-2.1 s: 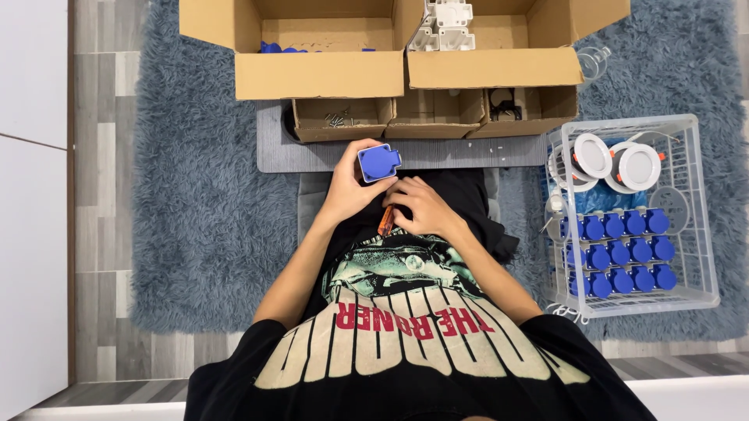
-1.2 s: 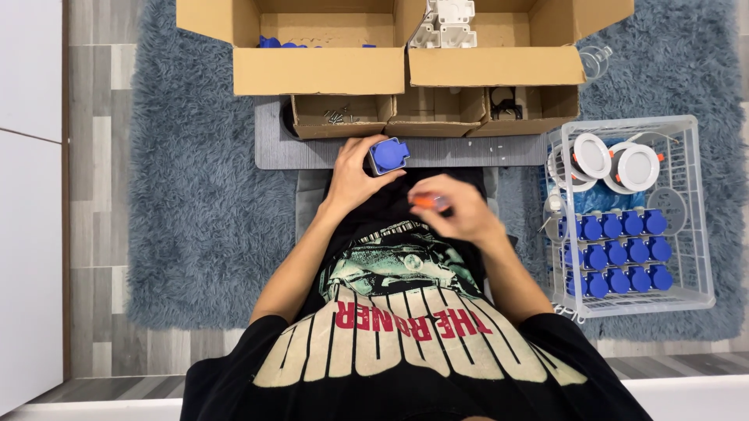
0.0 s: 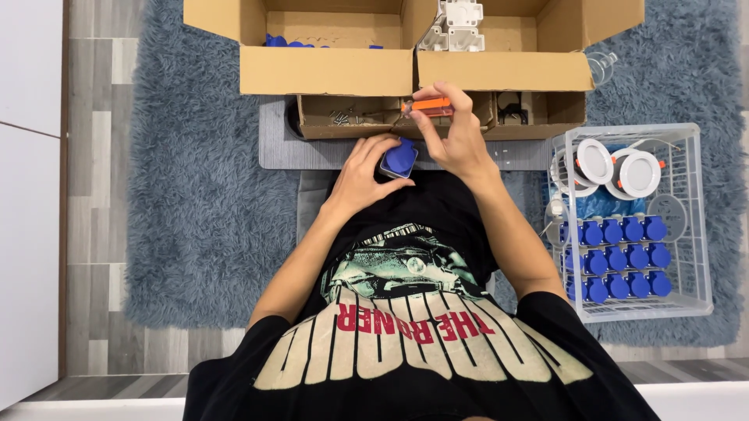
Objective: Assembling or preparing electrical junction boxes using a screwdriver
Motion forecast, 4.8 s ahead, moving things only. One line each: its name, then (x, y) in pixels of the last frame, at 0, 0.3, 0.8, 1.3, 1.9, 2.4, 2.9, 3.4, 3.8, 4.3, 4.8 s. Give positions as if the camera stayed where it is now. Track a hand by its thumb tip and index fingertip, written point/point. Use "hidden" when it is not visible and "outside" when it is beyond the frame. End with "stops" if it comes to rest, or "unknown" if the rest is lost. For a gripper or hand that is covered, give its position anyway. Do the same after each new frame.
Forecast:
orange-handled screwdriver: (415, 108) (416, 109) (416, 112) (466, 105) (474, 113) (478, 117) (479, 127) (476, 127) (475, 129) (470, 98) (447, 98)
small metal screw: hidden hidden hidden (361, 111) (364, 123) (371, 130) (378, 150) (375, 150) (382, 162) (407, 135) (404, 139)
left hand: (413, 180)/(400, 140) (412, 174)/(395, 138) (407, 176)/(397, 135) (365, 151)/(350, 120) (364, 133)/(368, 114) (366, 139)/(375, 125) (372, 155)/(380, 143) (372, 156)/(367, 151) (380, 169)/(382, 162) (402, 177)/(389, 141) (407, 177)/(397, 145)
right hand: (413, 113)/(436, 84) (415, 111)/(436, 80) (414, 116)/(436, 80) (498, 97)/(541, 79) (511, 105)/(556, 81) (516, 111)/(564, 80) (510, 125)/(568, 86) (507, 122)/(569, 80) (496, 121)/(556, 75) (493, 78)/(544, 44) (455, 82)/(488, 34)

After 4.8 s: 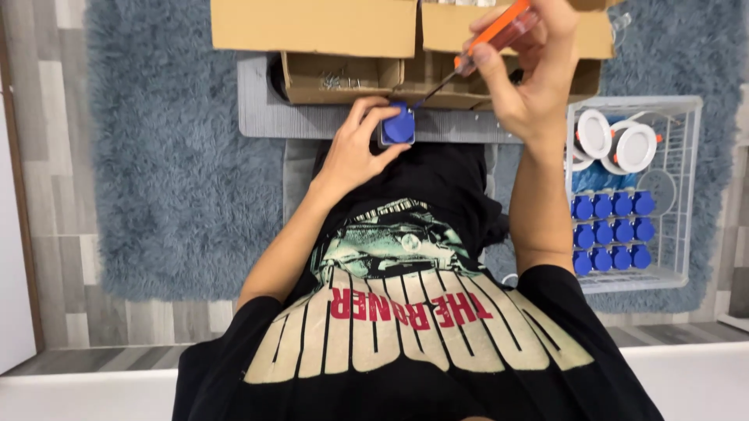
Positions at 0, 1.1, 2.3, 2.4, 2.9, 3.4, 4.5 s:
orange-handled screwdriver: (466, 62) (455, 75) (453, 66) (453, 67) (453, 64) (453, 77) (453, 72)
right hand: (475, 43)/outside (470, 78)/outside (424, 61)/outside (426, 64)/outside (435, 68)/(456, 0) (464, 89)/(455, 14) (426, 67)/(452, 5)

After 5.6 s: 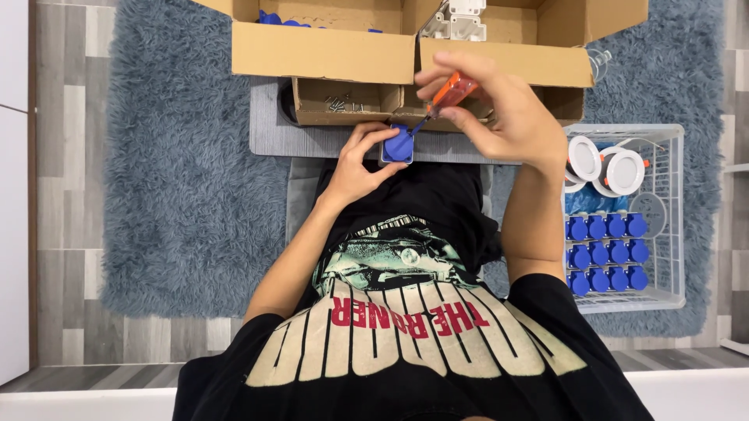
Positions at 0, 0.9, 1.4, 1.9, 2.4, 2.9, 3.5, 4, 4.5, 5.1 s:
orange-handled screwdriver: (437, 105) (475, 91) (429, 83) (419, 97) (421, 104) (455, 92) (485, 111) (489, 115) (485, 119) (491, 127)
small metal screw: hidden hidden hidden hidden hidden (377, 92) (363, 112) (365, 122) (375, 131) (412, 163)
left hand: (402, 167)/(397, 133) (404, 165)/(397, 133) (408, 176)/(386, 140) (409, 167)/(388, 136) (402, 159)/(387, 134) (372, 134)/(359, 115) (361, 126)/(359, 107) (362, 131)/(361, 117) (366, 137)/(373, 123) (407, 172)/(406, 134)
right hand: (444, 116)/(439, 57) (490, 79)/(559, 36) (436, 84)/(461, 54) (422, 100)/(440, 66) (419, 109)/(436, 69) (477, 88)/(516, 66) (536, 108)/(581, 90) (533, 111)/(579, 91) (517, 118)/(565, 88) (517, 110)/(575, 71)

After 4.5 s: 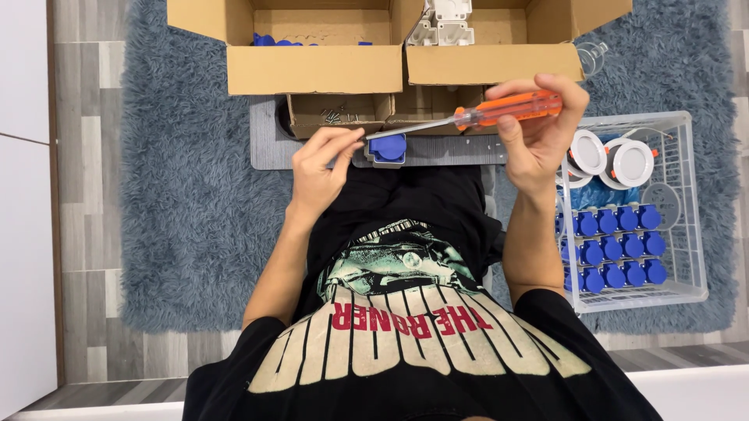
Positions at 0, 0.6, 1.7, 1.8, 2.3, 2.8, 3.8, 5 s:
orange-handled screwdriver: (466, 118) (471, 126) (437, 91) (435, 92) (436, 95) (438, 90) (428, 96) (426, 97)
small metal screw: (362, 138) (398, 167) (405, 139) (405, 139) (405, 140) hidden hidden hidden
left hand: (357, 144)/(361, 131) (399, 175)/(395, 139) (397, 167)/(394, 139) stops
right hand: (498, 115)/(539, 82) (496, 107)/(545, 64) (447, 84)/(461, 27) (439, 88)/(456, 30) (445, 101)/(440, 32) (408, 80)/(437, 25) (425, 97)/(419, 40) (405, 96)/(420, 48)

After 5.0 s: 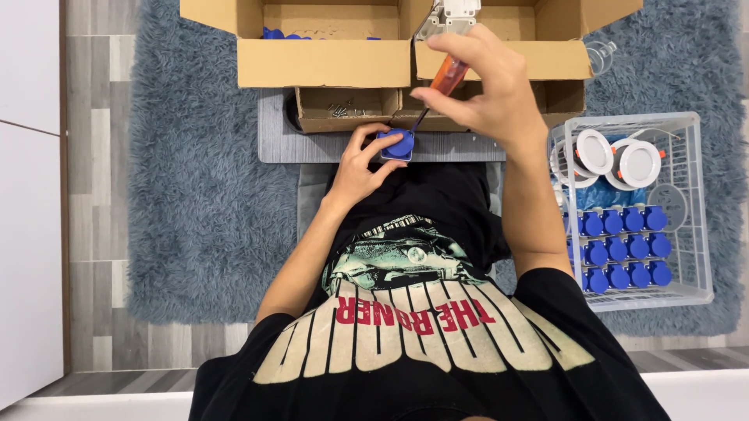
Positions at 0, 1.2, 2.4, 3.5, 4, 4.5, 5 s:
right hand: (415, 91)/(432, 42) (445, 111)/(436, 54) (449, 101)/(430, 34) (424, 91)/(432, 44) (448, 110)/(433, 55) (422, 89)/(428, 41) (414, 96)/(428, 46)

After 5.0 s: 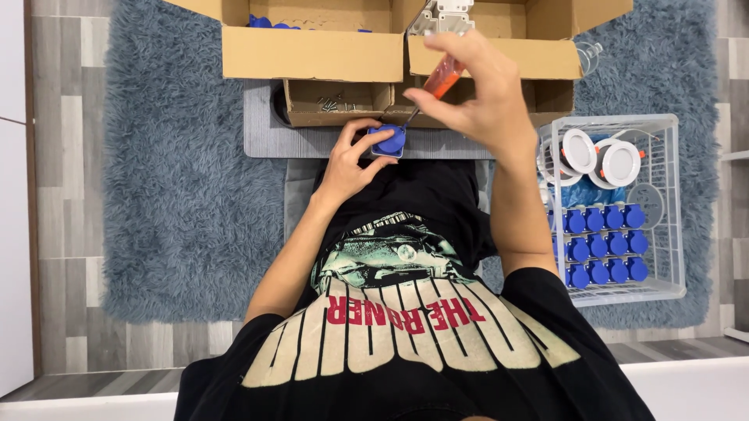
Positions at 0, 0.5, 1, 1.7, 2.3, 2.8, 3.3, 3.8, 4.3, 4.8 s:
orange-handled screwdriver: (428, 94) (425, 100) (428, 93) (428, 93) (429, 94) (429, 82) (405, 94) (405, 94) (423, 83) (466, 82)
left hand: (394, 162)/(391, 133) (395, 163)/(391, 134) (395, 162)/(392, 135) (395, 163)/(391, 135) (393, 161)/(392, 133) (382, 164)/(389, 134) (396, 161)/(385, 132) (402, 164)/(383, 130) (371, 143)/(358, 115) (355, 119)/(349, 85)
right hand: (409, 90)/(427, 39) (436, 109)/(429, 50) (426, 92)/(428, 25) (431, 85)/(440, 23) (427, 84)/(448, 27) (452, 79)/(486, 50) (411, 92)/(425, 57) (408, 96)/(426, 64) (442, 80)/(468, 57) (515, 73)/(552, 54)

